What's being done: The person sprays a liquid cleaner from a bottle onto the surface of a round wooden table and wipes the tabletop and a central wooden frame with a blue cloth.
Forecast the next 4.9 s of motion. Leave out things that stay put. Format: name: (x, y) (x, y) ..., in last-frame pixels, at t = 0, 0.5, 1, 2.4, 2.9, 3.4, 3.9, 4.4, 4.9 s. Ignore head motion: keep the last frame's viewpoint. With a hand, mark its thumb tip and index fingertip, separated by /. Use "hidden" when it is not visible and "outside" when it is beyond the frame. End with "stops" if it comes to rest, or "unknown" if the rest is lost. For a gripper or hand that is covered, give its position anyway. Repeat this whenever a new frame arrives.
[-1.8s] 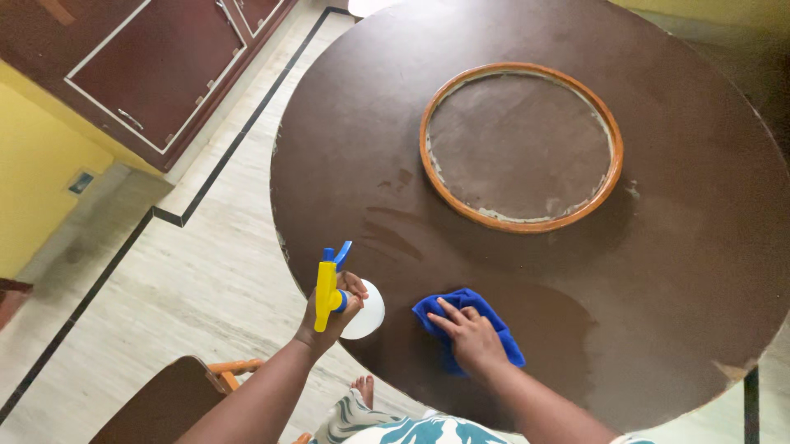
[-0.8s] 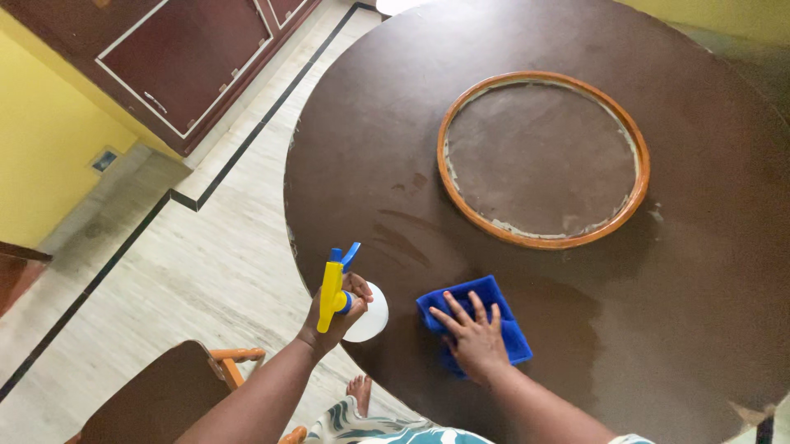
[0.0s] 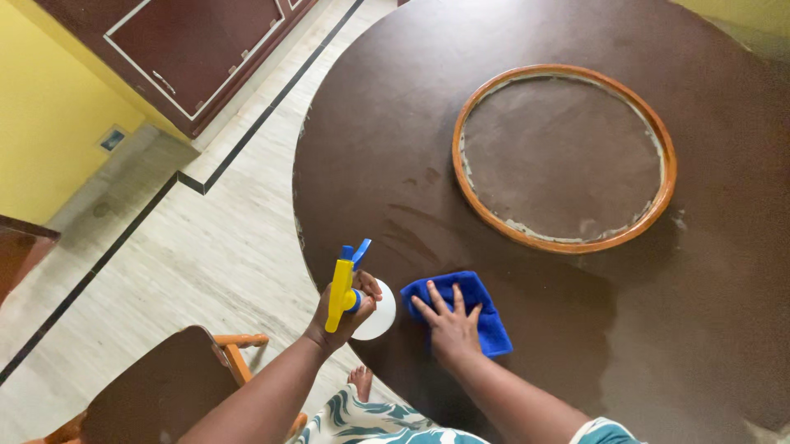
white spray bottle with yellow and blue nozzle: (358, 302) (356, 302) (353, 300) (353, 295) (353, 290) (356, 292) (357, 301) (366, 321) (404, 340)
blue cloth: (459, 313) (514, 271) (445, 279) (637, 340) (538, 378) (597, 395) (565, 436) (543, 421) outside
left hand: (376, 302)/(375, 291) (374, 301)/(373, 293) (371, 299)/(372, 291) (369, 291)/(369, 284) (369, 288)/(370, 282) (372, 296)/(371, 290) (371, 305)/(373, 298) (382, 326)/(378, 320) (418, 346)/(420, 343)
right hand: (444, 323)/(416, 293) (511, 277)/(495, 249) (445, 293)/(423, 265) (622, 337)/(621, 299) (540, 393)/(506, 359) (597, 400)/(587, 356) outside/(549, 410) (545, 442)/(525, 397) outside/(635, 433)

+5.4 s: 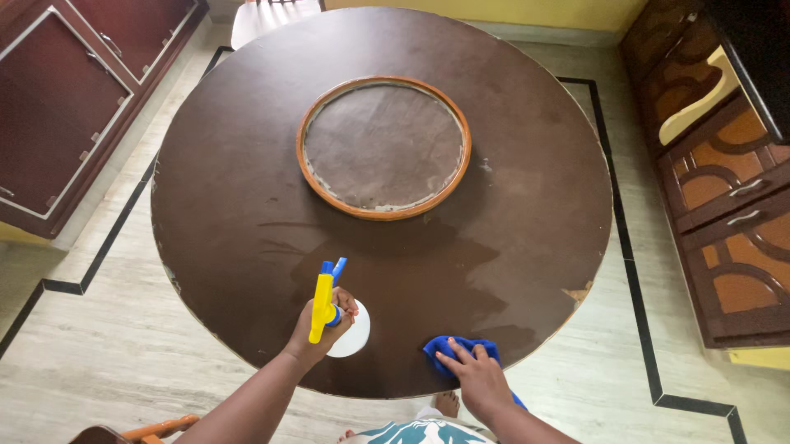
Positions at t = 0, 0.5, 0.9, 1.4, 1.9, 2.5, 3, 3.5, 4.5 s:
blue cloth: (467, 360) (542, 321) (474, 340) (547, 302) (486, 320) (523, 273) (483, 286) (477, 293) (479, 344)
right hand: (470, 377)/(440, 353) (542, 335)/(524, 302) (478, 359)/(444, 330) (554, 309)/(534, 282) (488, 337)/(454, 313) (523, 286)/(502, 261) (491, 295)/(459, 279) (480, 307)/(452, 285) (491, 361)/(458, 335)

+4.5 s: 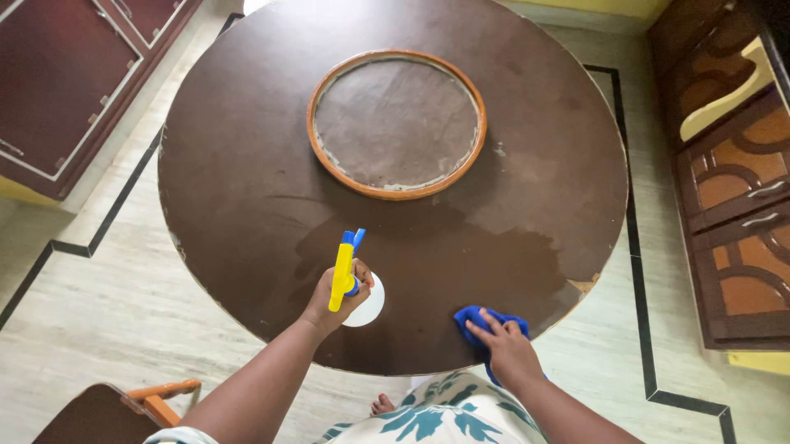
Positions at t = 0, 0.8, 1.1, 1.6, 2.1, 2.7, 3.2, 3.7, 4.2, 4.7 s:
white spray bottle with yellow and blue nozzle: (353, 287) (383, 295) (417, 306) (432, 313) (444, 320) (484, 319) (496, 292) (467, 275) (421, 301) (416, 298)
blue cloth: (490, 333) (545, 328) (583, 314) (579, 323) (598, 290) (604, 280) (608, 278) (612, 278) (579, 295) (610, 249)
left hand: (368, 289)/(363, 284) (400, 297)/(399, 292) (432, 306)/(430, 303) (447, 311)/(446, 307) (462, 311)/(448, 291) (499, 320)/(485, 257) (520, 289)/(502, 252) (486, 265)/(461, 215) (439, 294)/(435, 285) (431, 294)/(429, 290)
right hand: (501, 351)/(470, 322) (560, 344)/(528, 317) (598, 332)/(561, 304) (595, 339)/(556, 322) (609, 304)/(576, 284) (626, 288)/(586, 269) (628, 286)/(589, 268) (636, 285)/(594, 267) (605, 306)/(560, 295) (634, 258)/(595, 240)

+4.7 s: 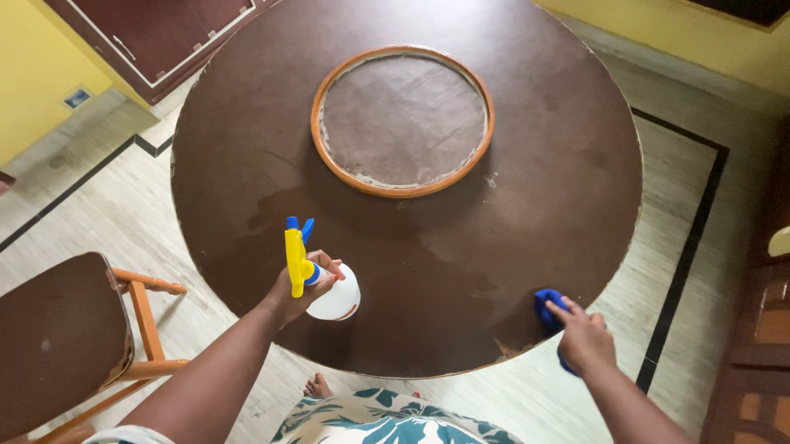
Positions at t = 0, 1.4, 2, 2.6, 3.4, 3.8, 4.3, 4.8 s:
white spray bottle with yellow and blue nozzle: (317, 277) (317, 275) (316, 278) (318, 292) (328, 304) stops
blue cloth: (557, 318) (464, 356) (531, 305) (484, 300) (480, 308) (579, 265) (527, 309) (534, 241)
left hand: (334, 280)/(333, 275) (333, 283)/(331, 279) (335, 286)/(332, 278) (338, 292)/(336, 284) (344, 302)/(343, 294) (344, 302)/(343, 293) (345, 303)/(348, 294) (345, 302)/(341, 290)
right hand: (576, 338)/(546, 303) (468, 370)/(447, 336) (537, 323)/(523, 282) (473, 321)/(451, 295) (483, 332)/(448, 325) (582, 279)/(551, 251) (539, 333)/(500, 320) (540, 258)/(514, 234)

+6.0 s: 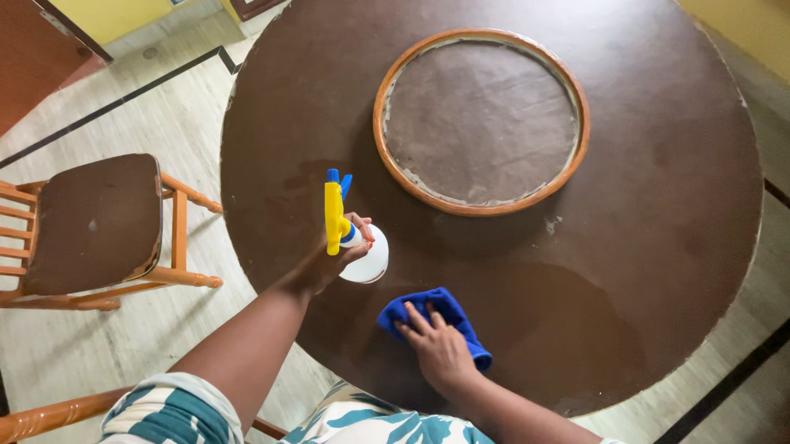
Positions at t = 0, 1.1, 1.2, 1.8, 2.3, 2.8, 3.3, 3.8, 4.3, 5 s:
white spray bottle with yellow and blue nozzle: (351, 238) (349, 228) (350, 228) (352, 224) (351, 224) (352, 226) (359, 239) (387, 287) (385, 337) (377, 359)
blue cloth: (434, 324) (434, 301) (445, 293) (494, 258) (483, 243) (527, 255) (566, 303) (505, 339) (611, 340) (602, 397)
left hand: (371, 247)/(367, 240) (370, 238)/(365, 231) (370, 237)/(366, 230) (371, 237)/(366, 230) (370, 237)/(365, 227) (372, 237)/(367, 228) (380, 251)/(375, 241) (406, 300)/(400, 289) (409, 352)/(402, 338) (397, 376)/(393, 363)
right hand: (431, 346)/(405, 321) (426, 315)/(403, 290) (442, 308)/(418, 284) (484, 267)/(471, 239) (484, 257)/(456, 232) (521, 268)/(501, 238) (574, 324)/(544, 283) (505, 361)/(471, 331) (615, 364)/(586, 318) (613, 425)/(574, 379)

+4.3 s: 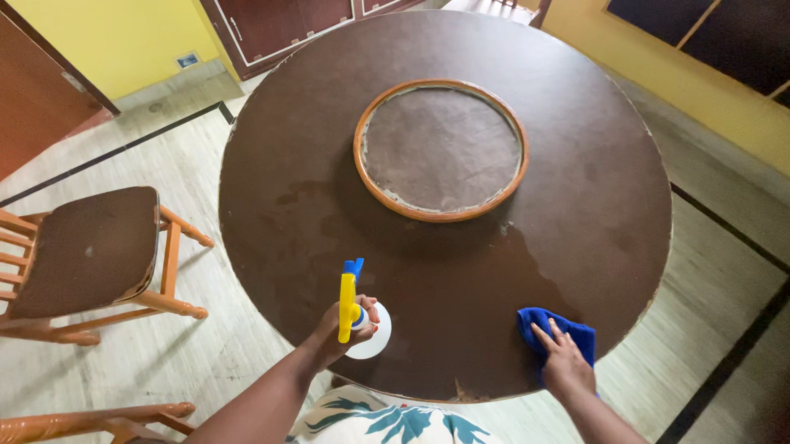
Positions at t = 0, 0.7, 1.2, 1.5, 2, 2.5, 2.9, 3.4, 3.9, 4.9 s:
white spray bottle with yellow and blue nozzle: (358, 319) (351, 339) (346, 342) (339, 350) (353, 352) (370, 352) (382, 356) (385, 358) (382, 362) (379, 359)
blue cloth: (557, 340) (549, 388) (493, 407) (522, 409) (511, 409) (544, 382) (546, 374) (542, 357) (595, 326) (590, 317)
left hand: (378, 332)/(372, 321) (367, 353)/(364, 342) (362, 357)/(359, 346) (354, 363)/(351, 353) (373, 364)/(369, 356) (393, 361)/(387, 354) (404, 366)/(397, 358) (407, 367)/(400, 359) (406, 371)/(400, 363) (404, 364)/(395, 360)
right hand: (562, 362)/(536, 322) (560, 412)/(525, 374) (508, 433)/(470, 399) (524, 426)/(501, 380) (529, 431)/(486, 403) (557, 405)/(520, 372) (567, 395)/(526, 373) (553, 378)/(518, 353) (595, 346)/(571, 313) (594, 334)/(565, 306)

